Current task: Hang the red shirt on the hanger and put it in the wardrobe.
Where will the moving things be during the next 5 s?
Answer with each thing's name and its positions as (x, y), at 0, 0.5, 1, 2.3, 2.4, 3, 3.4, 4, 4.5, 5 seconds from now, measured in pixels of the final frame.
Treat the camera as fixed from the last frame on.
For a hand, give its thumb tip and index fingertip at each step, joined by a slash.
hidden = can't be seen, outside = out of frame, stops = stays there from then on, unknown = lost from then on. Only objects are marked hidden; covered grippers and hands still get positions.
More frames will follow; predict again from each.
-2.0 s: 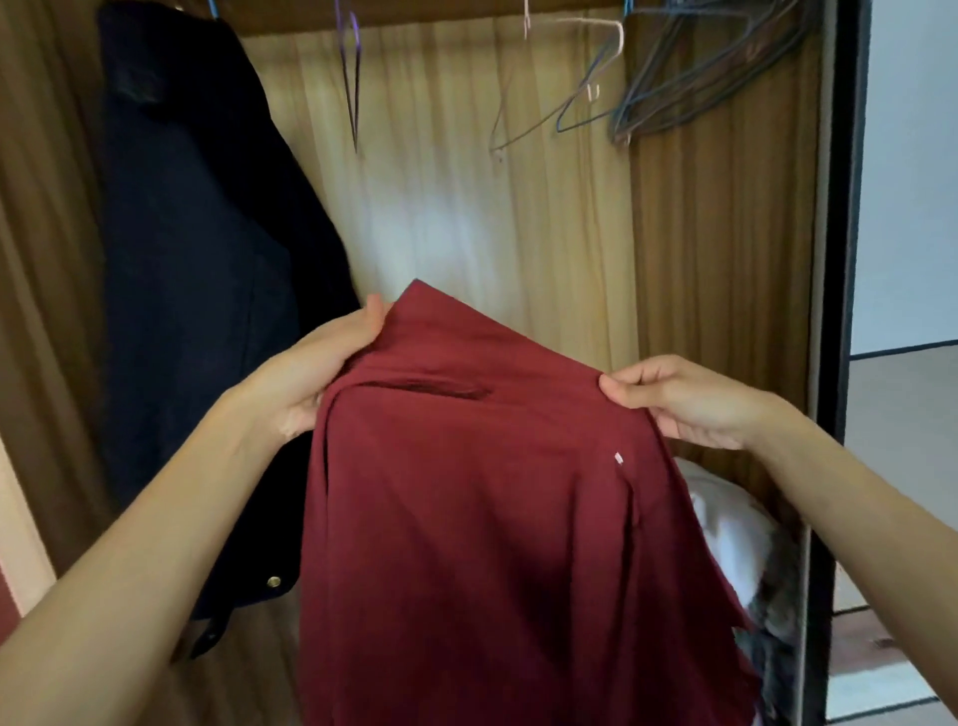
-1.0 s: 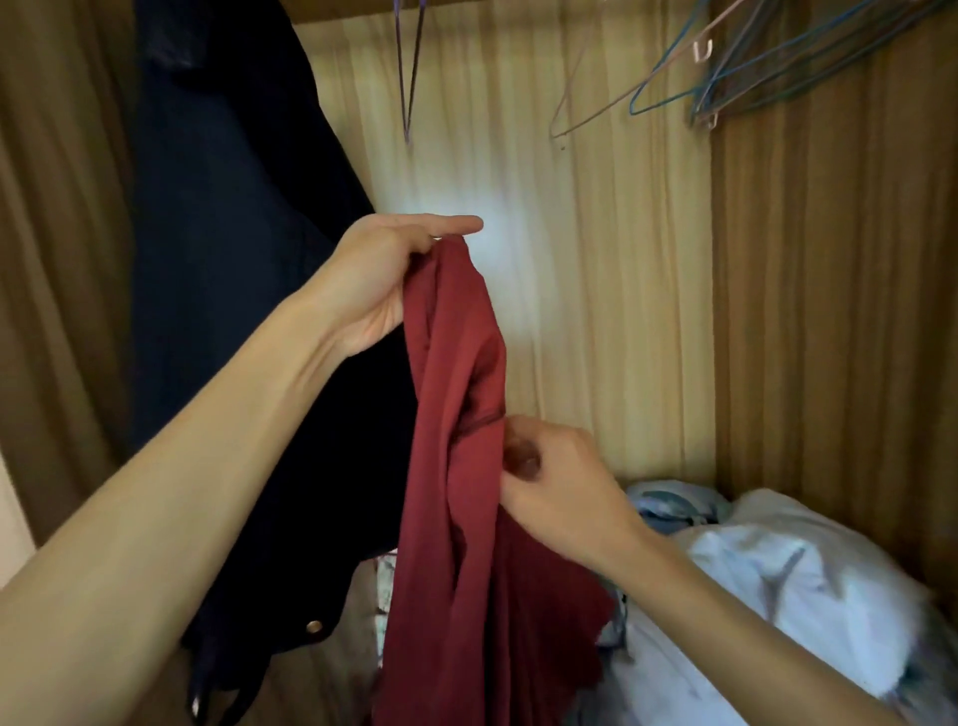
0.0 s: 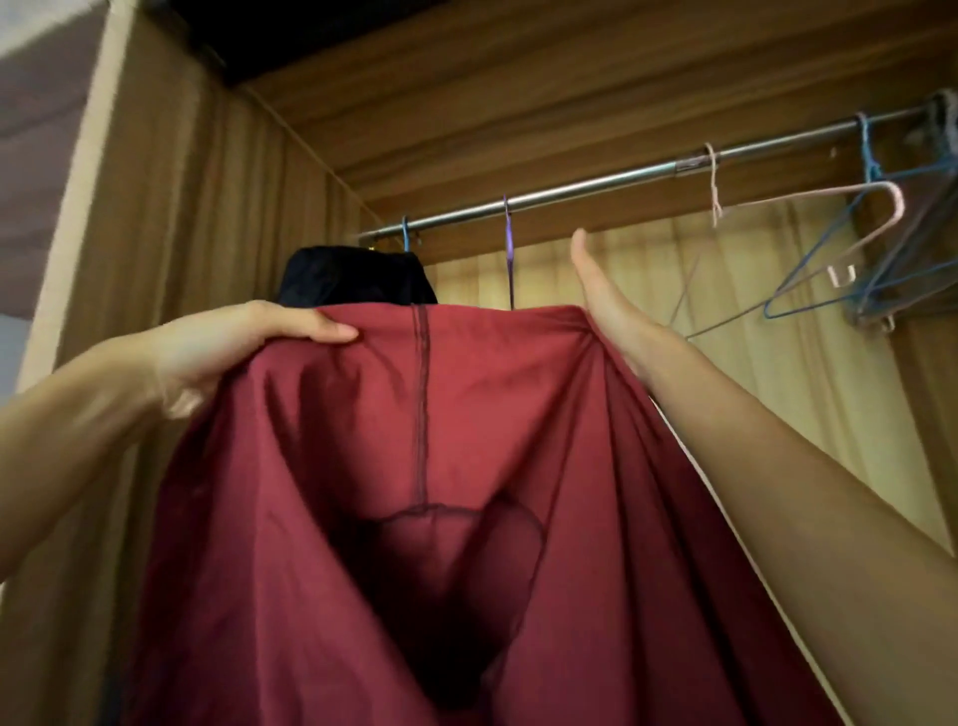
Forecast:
red shirt: (449, 524) (386, 643) outside hidden hidden hidden hidden hidden hidden hidden
purple hanger: (510, 262) (523, 245) (548, 589) hidden hidden hidden hidden hidden hidden hidden
right hand: (563, 233)/(521, 327) (513, 288)/(493, 275) (527, 473)/(545, 469) unknown

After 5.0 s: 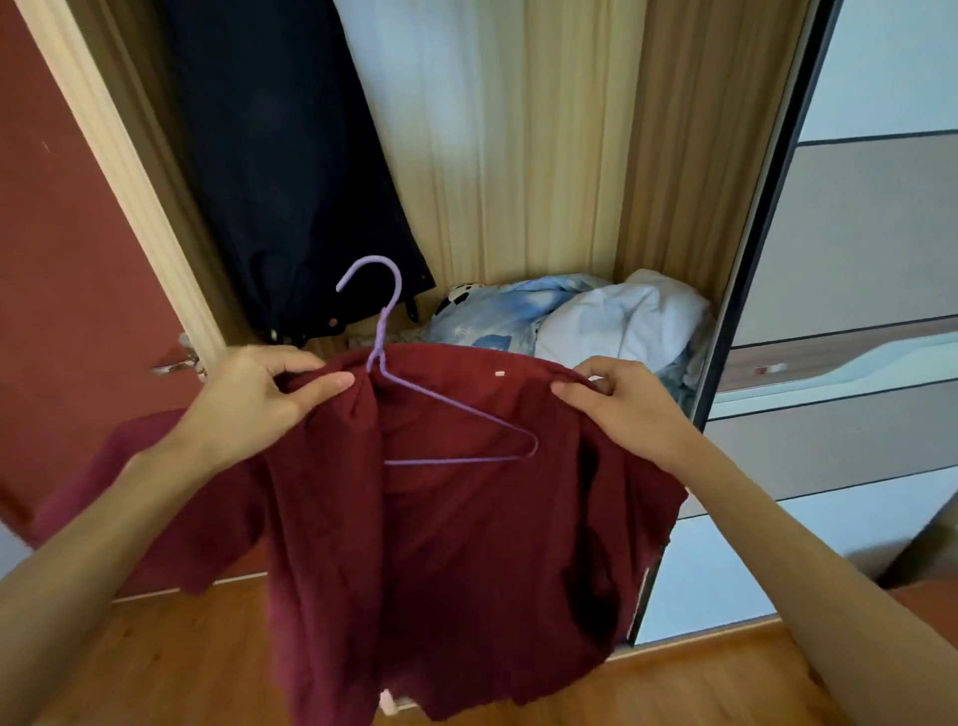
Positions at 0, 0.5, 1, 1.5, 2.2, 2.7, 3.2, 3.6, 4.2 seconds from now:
red shirt: (427, 524) (485, 504) (411, 492) (479, 451) (468, 399) (458, 370) (499, 391) (532, 341) (550, 187)
purple hanger: (392, 407) (409, 329) (343, 351) (370, 261) (512, 217) (492, 214) (533, 246) (473, 140) outside
left hand: (349, 378)/(344, 383) (408, 362)/(395, 385) (386, 346)/(378, 368) (413, 273)/(389, 325) (490, 206)/(457, 239) (456, 197)/(414, 245) (507, 250)/(468, 291) (474, 200)/(477, 217) outside
right hand: (550, 384)/(560, 394) (518, 381)/(487, 340) (521, 421)/(515, 431) (532, 292)/(532, 317) (538, 384)/(592, 339) (651, 294)/(659, 301) (591, 254)/(595, 270) (599, 232)/(608, 238) outside/(567, 29)

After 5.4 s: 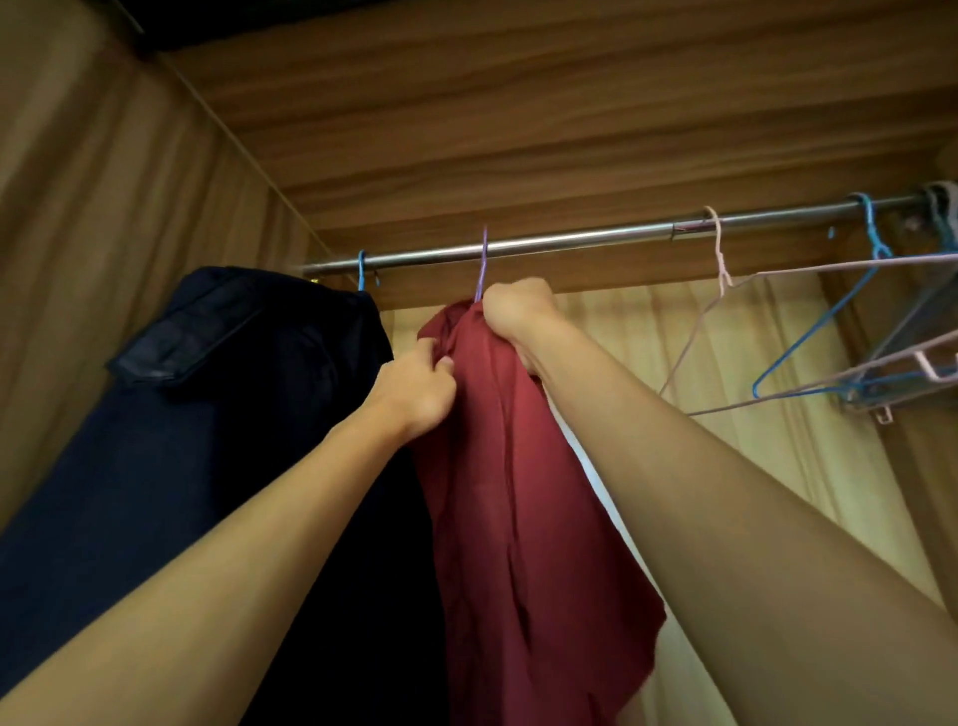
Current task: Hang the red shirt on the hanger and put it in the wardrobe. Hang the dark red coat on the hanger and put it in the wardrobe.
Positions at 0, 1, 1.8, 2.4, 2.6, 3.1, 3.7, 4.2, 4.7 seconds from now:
red shirt: (524, 524) outside outside hidden hidden hidden hidden hidden hidden
purple hanger: (481, 284) (365, 273) hidden hidden hidden hidden hidden hidden hidden
left hand: (446, 355)/(439, 343) outside unknown
right hand: (489, 299)/(483, 305) outside unknown

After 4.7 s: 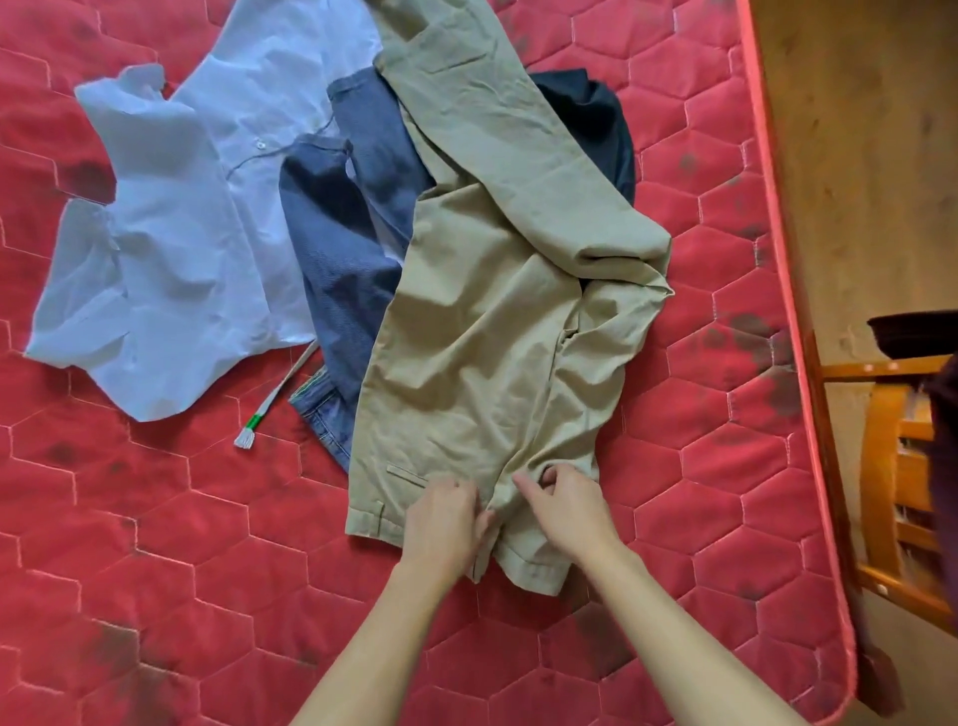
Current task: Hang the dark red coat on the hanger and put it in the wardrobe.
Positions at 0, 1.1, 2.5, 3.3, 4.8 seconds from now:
dark red coat: (931, 374) (931, 374) outside hidden hidden
khaki trousers: (494, 322) (527, 386) outside stops
left hand: (494, 504)/(473, 497) (549, 640)/(548, 631) unknown
right hand: (516, 473)/(535, 490) (704, 684)/(671, 671) unknown

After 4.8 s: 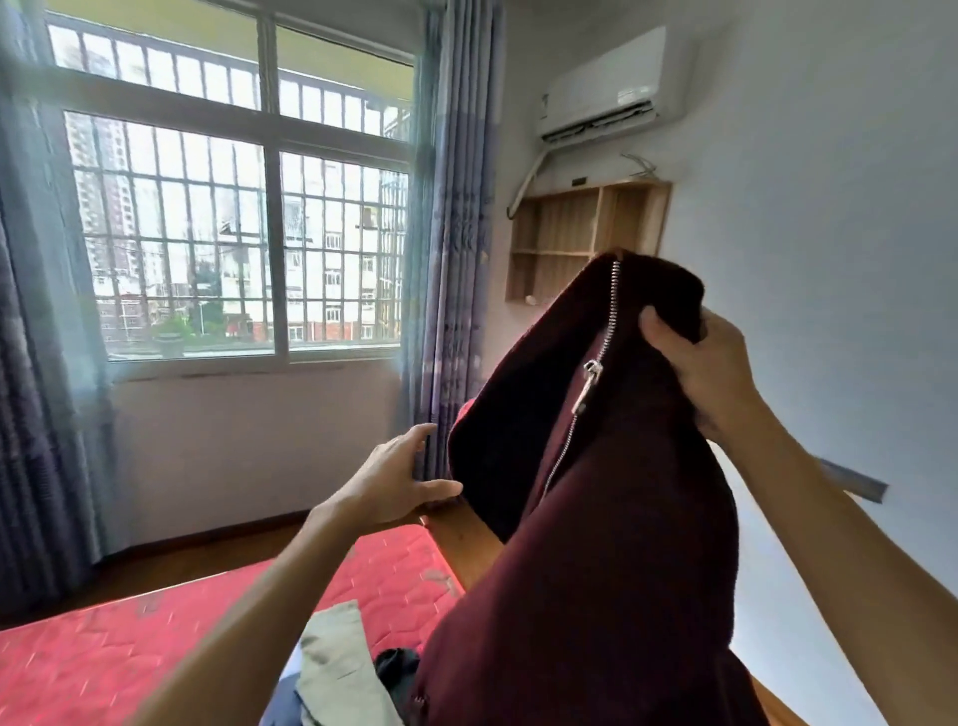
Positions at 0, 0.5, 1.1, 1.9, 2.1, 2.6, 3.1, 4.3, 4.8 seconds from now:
dark red coat: (614, 524) outside hidden hidden hidden hidden hidden hidden hidden
left hand: (462, 487)/(434, 425) (888, 626)/(835, 567) unknown

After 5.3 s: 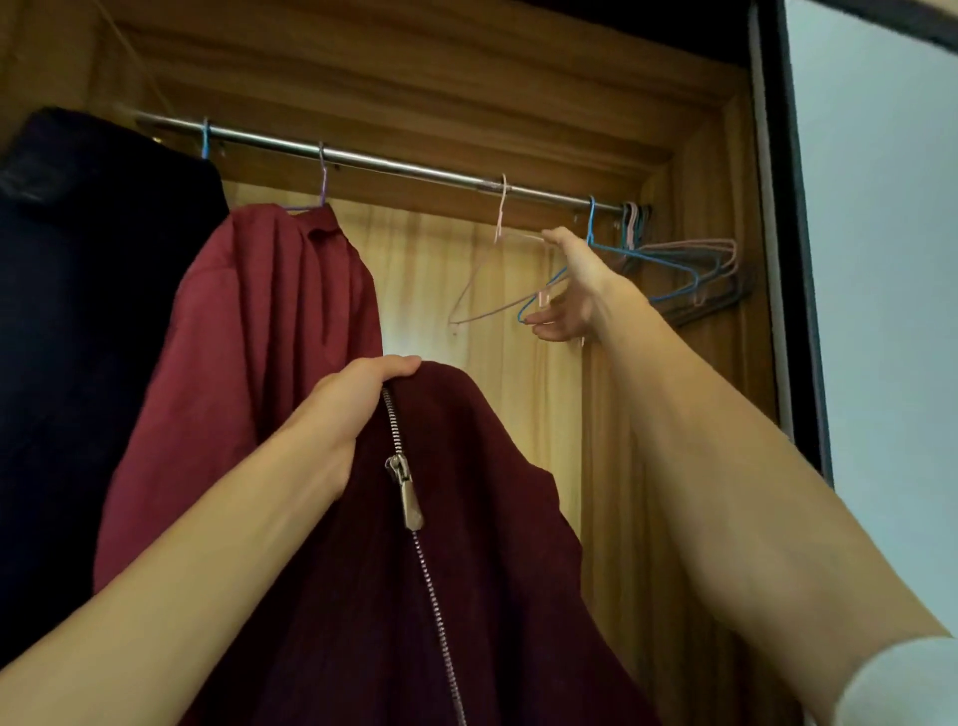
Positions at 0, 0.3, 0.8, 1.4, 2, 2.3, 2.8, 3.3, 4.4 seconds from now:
dark red coat: (434, 569) (379, 569) (353, 660) outside hidden hidden hidden hidden hidden
pink hanger: (506, 277) (502, 268) (419, 431) outside hidden hidden hidden hidden hidden
left hand: (410, 360)/(399, 371) (341, 368)/(329, 373) (363, 442)/(360, 453) outside outside unknown
right hand: (533, 233)/(543, 279) (507, 271)/(476, 273) (450, 426)/(440, 403) outside unknown

